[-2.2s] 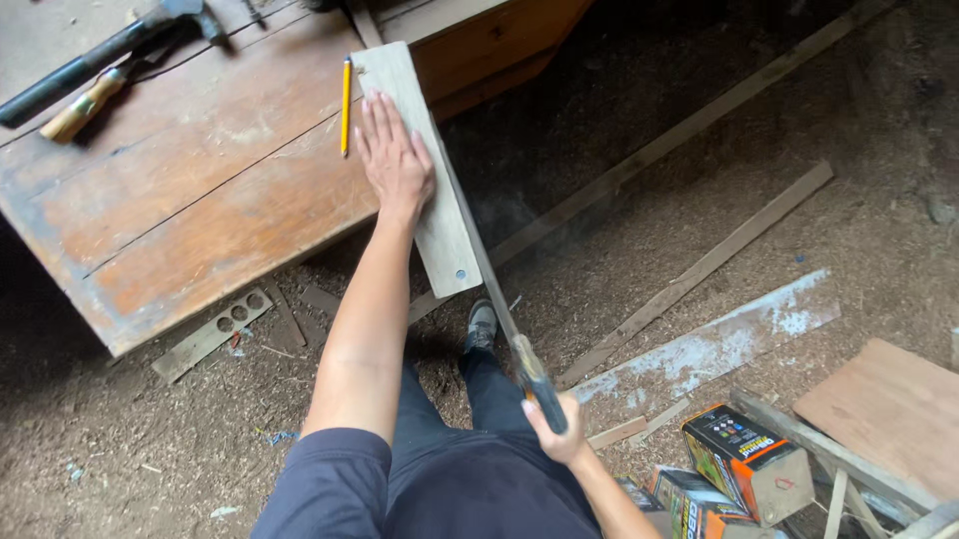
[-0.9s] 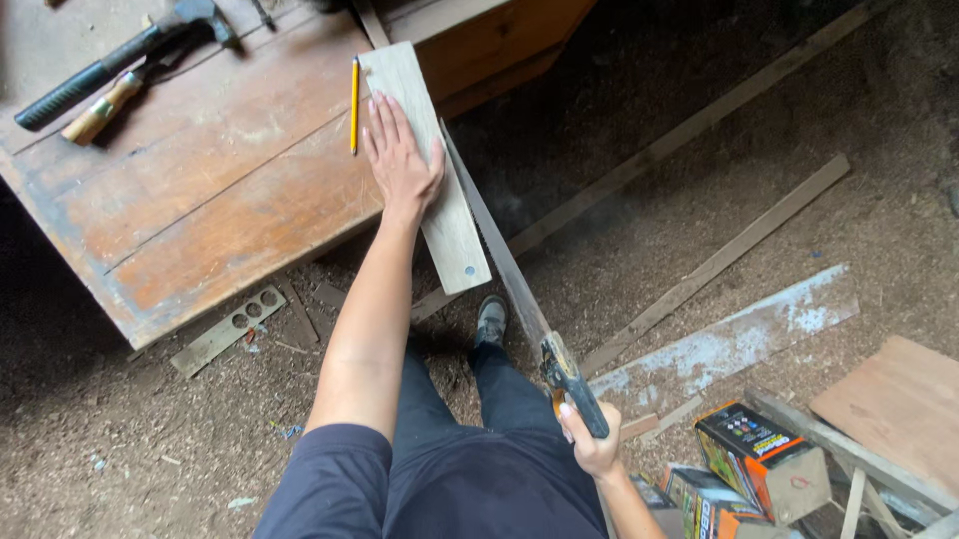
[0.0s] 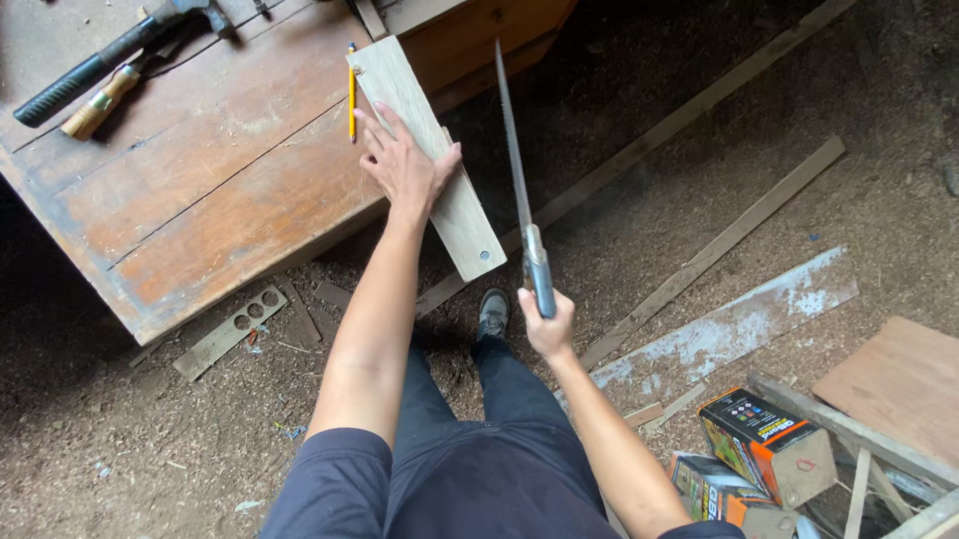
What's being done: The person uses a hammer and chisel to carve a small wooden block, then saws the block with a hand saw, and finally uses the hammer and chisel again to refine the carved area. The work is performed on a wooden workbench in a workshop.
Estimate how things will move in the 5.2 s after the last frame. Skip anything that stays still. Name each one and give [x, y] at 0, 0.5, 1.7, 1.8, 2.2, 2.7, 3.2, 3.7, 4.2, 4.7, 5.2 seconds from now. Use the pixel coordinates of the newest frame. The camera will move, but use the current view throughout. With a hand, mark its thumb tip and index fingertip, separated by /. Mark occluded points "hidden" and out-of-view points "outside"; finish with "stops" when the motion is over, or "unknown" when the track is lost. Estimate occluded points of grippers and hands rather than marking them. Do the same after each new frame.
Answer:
pale wooden block: [427, 159] [385, 167] [186, 265] [175, 264] [158, 266] [168, 253] [163, 240] stops
hand saw: [523, 202] [506, 208] [227, 164] [213, 151] [223, 191] [176, 174] stops
black-handled claw hammer: [123, 49] [123, 49] [123, 49] [123, 49] [123, 49] [123, 49] [113, 41] [93, 6] [159, 80] [138, 155] [118, 165]
wooden-handled chisel: [130, 73] [130, 73] [130, 73] [130, 73] [130, 73] [130, 73] [130, 73] [114, 68] outside outside outside
left hand: [452, 151]/[374, 106] [409, 171]/[328, 127] [158, 240]/[86, 288] [144, 245]/[60, 274] [188, 280]/[126, 236] [187, 279]/[119, 226] [63, 178]/[24, 159] [85, 118]/[65, 105] outside outside outside
right hand: [523, 291]/[526, 304] [506, 295]/[511, 309] [308, 240]/[322, 243] [307, 220]/[322, 221] [307, 169]/[295, 169] [150, 129]/[103, 86] [83, 67]/[48, 45] [25, 19]/outside [98, 78]/[91, 58] [91, 152]/[88, 135] [70, 176]/[89, 145]

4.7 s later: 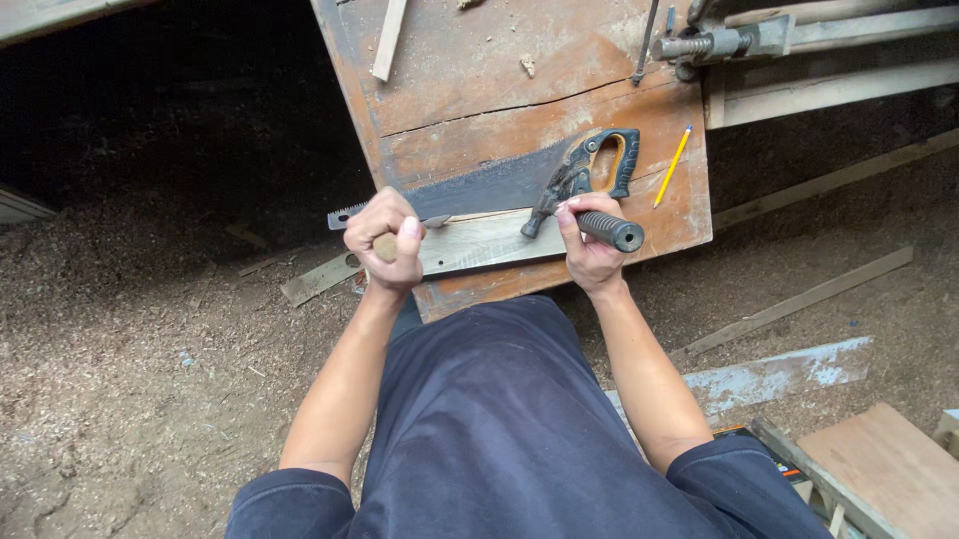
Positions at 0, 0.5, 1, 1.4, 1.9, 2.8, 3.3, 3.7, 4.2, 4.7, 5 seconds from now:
black-handled claw hammer: [578, 217] [596, 239] [602, 213] [609, 214] [563, 244] [603, 107] [577, 189] [571, 224] [582, 202] [535, 185] [539, 177]
wooden-handled chisel: [417, 232] [442, 257] [433, 225] [433, 222] [431, 225] [442, 233] [452, 231] [451, 233] [449, 255] [421, 265] [457, 239]
left hand: [413, 221]/[407, 242] [463, 279]/[443, 287] [449, 224]/[426, 242] [450, 198]/[428, 221] [457, 202]/[435, 222] [467, 199]/[446, 219] [483, 207]/[462, 229] [480, 208]/[468, 224] [480, 234]/[458, 253] [428, 260]/[419, 272] [491, 230]/[471, 244]
right hand: [563, 214]/[577, 205] [608, 262]/[605, 230] [612, 205]/[605, 201] [672, 238]/[609, 203] [569, 274]/[571, 253] [628, 195]/[642, 187] [622, 248]/[636, 226] [613, 264]/[631, 242] [601, 258]/[619, 235] [547, 235]/[555, 226] [548, 231]/[555, 222]

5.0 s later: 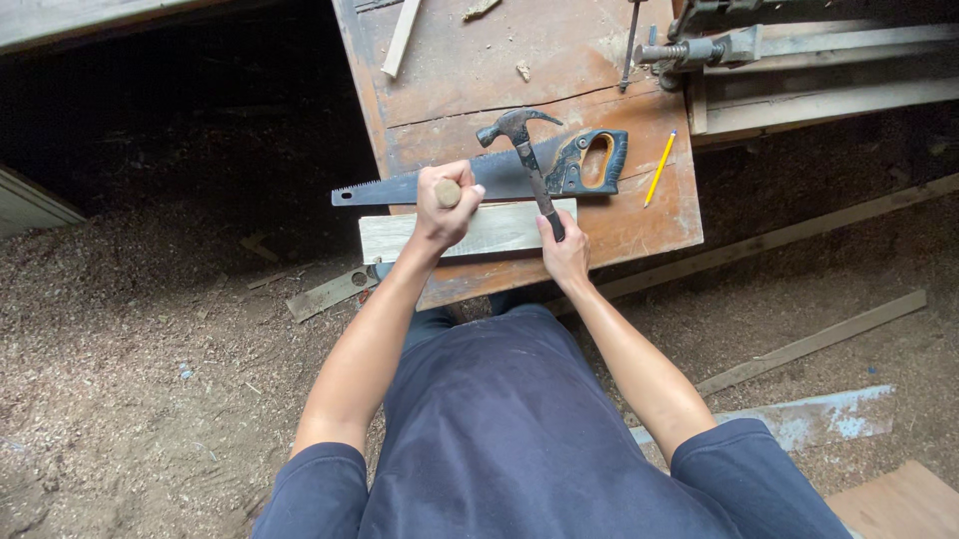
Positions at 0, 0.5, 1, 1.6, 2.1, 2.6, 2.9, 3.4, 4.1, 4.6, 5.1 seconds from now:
black-handled claw hammer: [533, 172] [588, 113] [573, 178] [573, 206] [553, 208] [542, 175] [545, 186] [586, 161] [596, 205] [606, 191] [611, 206]
wooden-handled chisel: [448, 196] [457, 190] [462, 190] [462, 207] [456, 207] [465, 248] [455, 229] [490, 198] stops
left hand: [480, 190]/[461, 204] [486, 180]/[464, 193] [490, 181]/[478, 196] [494, 190]/[487, 192] [490, 193]/[481, 203] [483, 276]/[469, 284] [473, 235]/[456, 244] [513, 188]/[495, 200] [517, 195]/[512, 193] [516, 194]/[502, 202] [518, 193]/[517, 193]
right hand: [540, 220]/[548, 214] [612, 180]/[620, 173] [606, 212]/[626, 192] [610, 235]/[631, 214] [600, 235]/[620, 209] [555, 222]/[561, 221] [557, 233]/[564, 230] [601, 217]/[605, 211] [632, 234]/[650, 211] [628, 242]/[650, 219] [628, 253]/[652, 236]

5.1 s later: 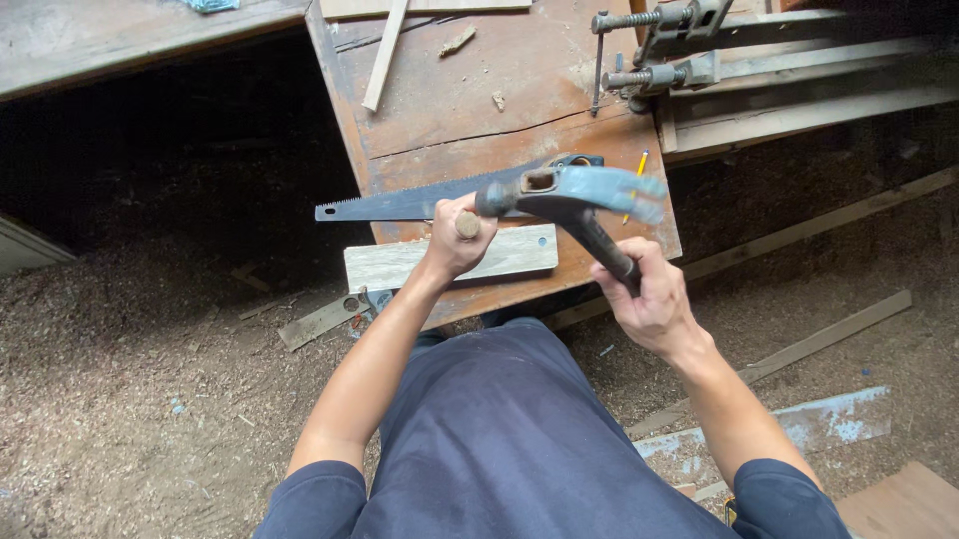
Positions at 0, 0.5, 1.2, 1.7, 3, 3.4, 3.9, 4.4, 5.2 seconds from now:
black-handled claw hammer: [581, 225] [552, 247] [549, 244] [592, 246] [529, 219] [528, 219] [527, 216] [658, 238] [631, 256]
wooden-handled chisel: [466, 226] [465, 226] [467, 228] [469, 229] [455, 267] [447, 235] [472, 221] [501, 223] [501, 235]
left hand: [493, 215]/[493, 215] [495, 219]/[476, 223] [493, 223]/[484, 229] [492, 221]/[481, 226] [466, 287]/[455, 298] [458, 225]/[438, 245] [503, 211]/[484, 223] [526, 216]/[504, 226] [528, 226]/[518, 227]
right hand: [600, 269]/[622, 251] [592, 277]/[607, 261] [593, 281]/[607, 270] [595, 275]/[608, 258] [532, 257]/[536, 263] [531, 253]/[536, 262] [533, 250]/[534, 259] [649, 255]/[661, 247] [651, 273]/[664, 259]

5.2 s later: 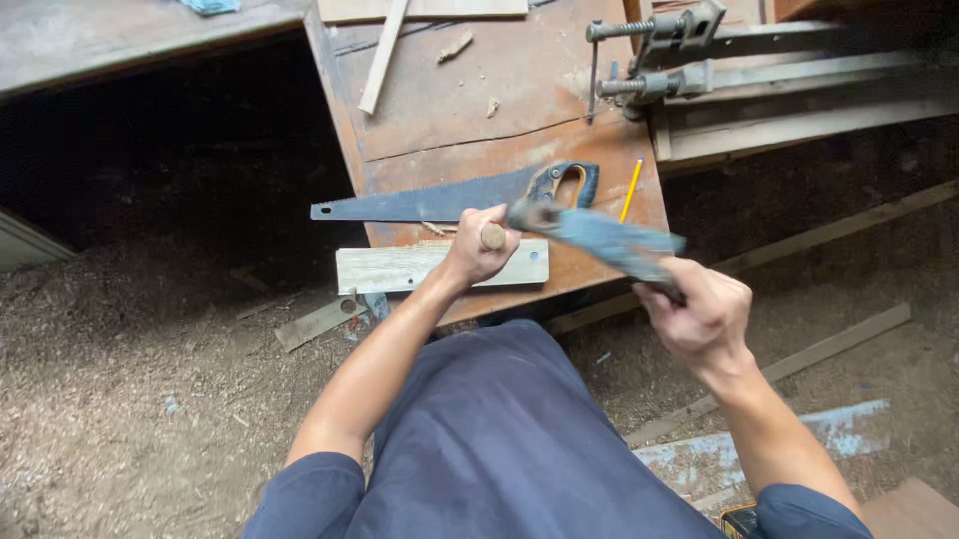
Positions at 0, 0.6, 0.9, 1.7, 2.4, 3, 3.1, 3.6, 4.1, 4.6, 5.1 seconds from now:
black-handled claw hammer: [617, 260] [600, 254] [581, 271] [738, 282] [637, 260] [544, 219] [542, 220] [535, 218] [526, 218] stops
wooden-handled chisel: [491, 237] [494, 236] [493, 233] [493, 243] [495, 253] [478, 289] [465, 276] [408, 189] [410, 195] [368, 152] [391, 124]
left hand: [518, 228]/[508, 230] [520, 232]/[511, 236] [517, 238]/[501, 239] [519, 236]/[497, 245] [518, 245]/[503, 250] [496, 312]/[479, 317] [474, 290]/[463, 300] [433, 210]/[418, 221] [433, 227]/[420, 223] [349, 184]/[334, 170] [365, 168]/[349, 153]
right hand: [636, 277]/[650, 264] [632, 289]/[650, 282] [619, 306]/[636, 288] [682, 304]/[679, 299] [623, 292]/[638, 288] [538, 256]/[538, 271] [537, 257]/[537, 271] [532, 253]/[536, 263] [528, 252]/[533, 263] stops

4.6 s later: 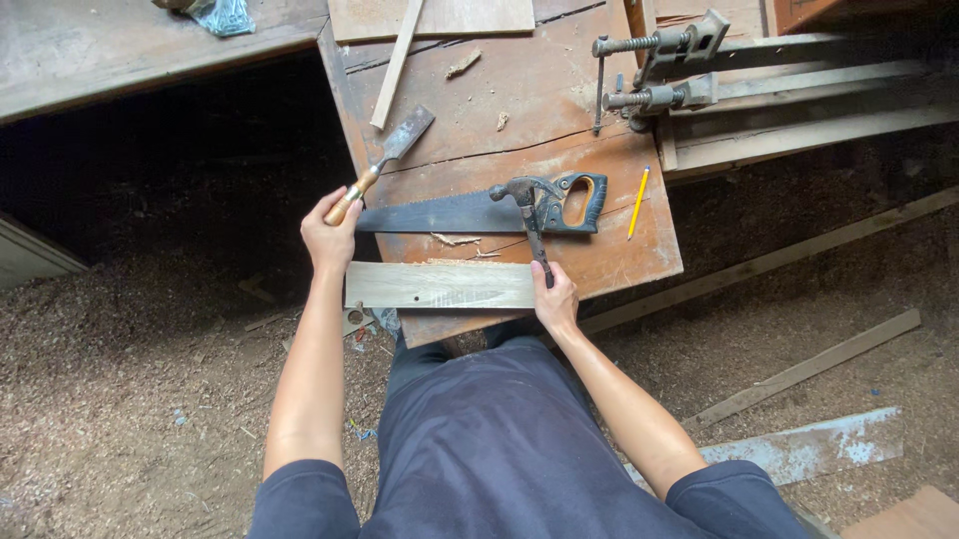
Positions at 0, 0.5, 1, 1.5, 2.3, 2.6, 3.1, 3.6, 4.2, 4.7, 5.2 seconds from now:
pale wooden block: [445, 284] [447, 285] [448, 284] [445, 283] [467, 275] [445, 264] [407, 225] [405, 174] [445, 124] [485, 147] [517, 157]
black-handled claw hammer: [532, 229] [530, 231] [529, 201] [540, 184] [542, 136] [537, 137] [532, 139] [549, 145] [554, 174] [561, 226] [593, 235]
wooden-handled chisel: [378, 168] [400, 140] [406, 133] stops
left hand: [360, 199]/[345, 185] [375, 183]/[360, 169] [379, 257]/[362, 268] [379, 290]/[346, 278] [392, 286]/[374, 289] [366, 274]/[349, 278] [305, 251]/[290, 258] [303, 192]/[288, 202] [349, 102]/[334, 111] [394, 104]/[380, 110] [413, 112]/[402, 125]
right hand: [535, 263]/[540, 270] [533, 263]/[538, 269] [537, 235]/[547, 236] [551, 216]/[563, 212] [558, 163]/[566, 146] [550, 175]/[567, 146] [492, 214]/[545, 191] [553, 195]/[588, 166] [550, 215]/[568, 214] [528, 270]/[542, 276] [561, 269]/[561, 276]

